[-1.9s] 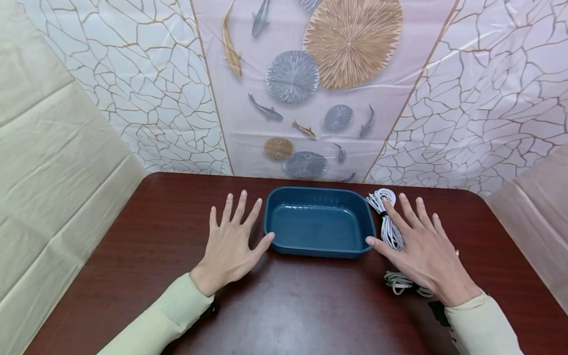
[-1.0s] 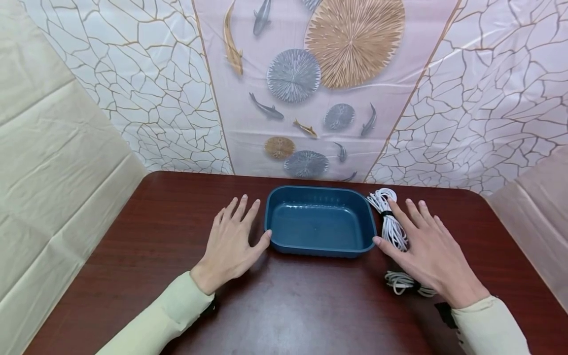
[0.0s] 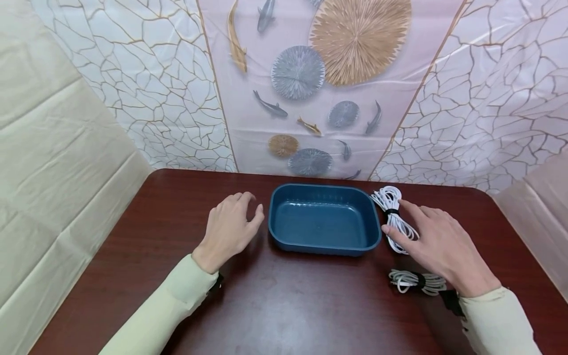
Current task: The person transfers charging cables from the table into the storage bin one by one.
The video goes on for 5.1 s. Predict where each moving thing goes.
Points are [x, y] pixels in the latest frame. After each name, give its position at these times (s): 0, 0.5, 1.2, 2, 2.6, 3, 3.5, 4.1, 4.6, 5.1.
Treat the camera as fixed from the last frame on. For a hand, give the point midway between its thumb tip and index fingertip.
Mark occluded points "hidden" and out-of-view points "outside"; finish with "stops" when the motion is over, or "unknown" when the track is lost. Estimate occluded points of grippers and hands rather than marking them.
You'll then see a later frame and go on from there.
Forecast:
left hand: [263, 204] [268, 199] [278, 197] [279, 199] stops
right hand: [398, 213] [395, 216] [392, 220] [397, 238] [404, 248] [403, 250] [409, 259] [410, 264] [408, 269] [409, 275]

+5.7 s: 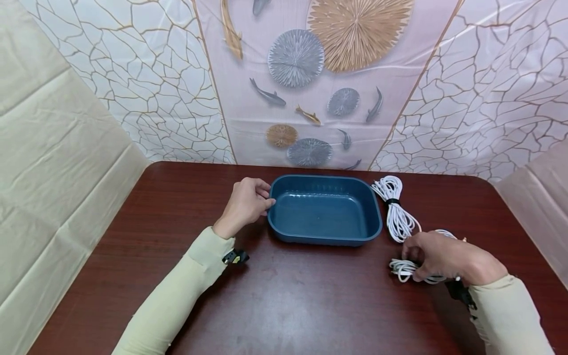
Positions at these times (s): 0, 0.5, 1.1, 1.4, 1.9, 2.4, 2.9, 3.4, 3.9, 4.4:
off-white coiled cable with black strap: [418, 270] [419, 269] [419, 267] [419, 265] [419, 262] [425, 261] [421, 257] [418, 251] [415, 245] [411, 241]
right hand: [413, 270] [417, 270] [417, 268] [415, 264] [414, 262] [421, 263] [416, 257] [412, 252] [409, 247] [407, 244]

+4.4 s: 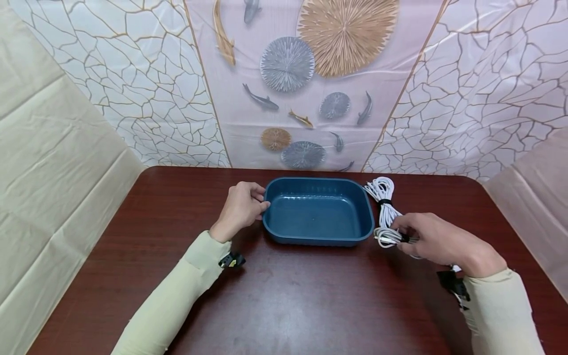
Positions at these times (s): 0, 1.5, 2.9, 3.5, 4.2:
off-white coiled cable with black strap: [402, 240] [401, 234] [391, 224] [386, 218] [383, 215]
right hand: [398, 243] [396, 236] [388, 228] [383, 222] [379, 219]

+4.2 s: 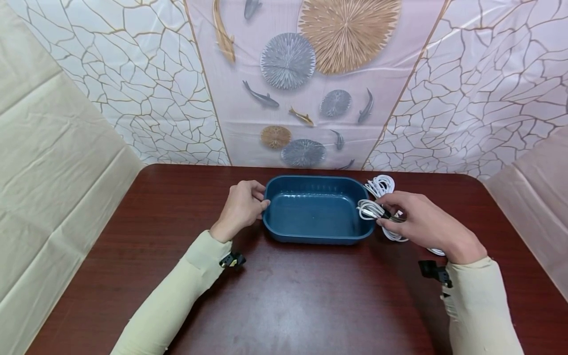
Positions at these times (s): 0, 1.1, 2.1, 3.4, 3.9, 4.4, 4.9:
off-white coiled cable with black strap: [383, 214] [378, 210] [373, 205] [368, 200] [366, 200] [363, 198] [363, 196]
right hand: [380, 218] [374, 214] [371, 207] [368, 199] [366, 198] [363, 196] [362, 193]

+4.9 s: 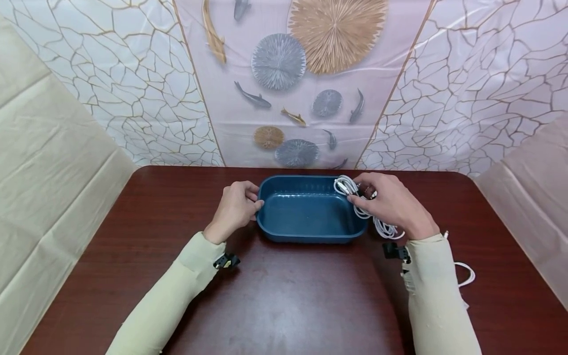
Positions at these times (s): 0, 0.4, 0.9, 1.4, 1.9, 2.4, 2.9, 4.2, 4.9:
off-white coiled cable with black strap: [355, 194] [354, 193] [352, 192] [350, 191] [350, 191] [348, 192] [345, 192] [342, 196] [340, 197]

